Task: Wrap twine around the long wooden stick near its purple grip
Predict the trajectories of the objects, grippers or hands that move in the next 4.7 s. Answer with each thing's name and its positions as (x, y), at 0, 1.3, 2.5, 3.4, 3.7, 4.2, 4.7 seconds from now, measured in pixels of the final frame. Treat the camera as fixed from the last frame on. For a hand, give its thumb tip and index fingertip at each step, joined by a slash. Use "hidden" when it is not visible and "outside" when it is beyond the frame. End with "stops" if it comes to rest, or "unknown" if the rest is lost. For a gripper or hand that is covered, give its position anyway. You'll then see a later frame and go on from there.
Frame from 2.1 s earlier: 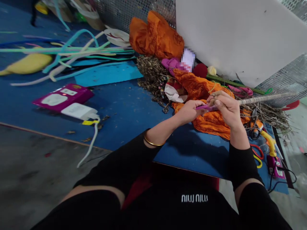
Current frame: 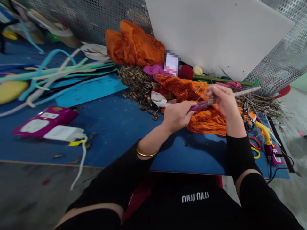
long wooden stick with purple grip: (230, 96) hidden (185, 8) (232, 11) (227, 22) (231, 25) (237, 36)
thin beige twine: (202, 93) (223, 90) hidden (189, 88) (193, 86) (200, 81) (209, 69)
right hand: (211, 86)/(210, 95) (285, 80)/(277, 93) unknown

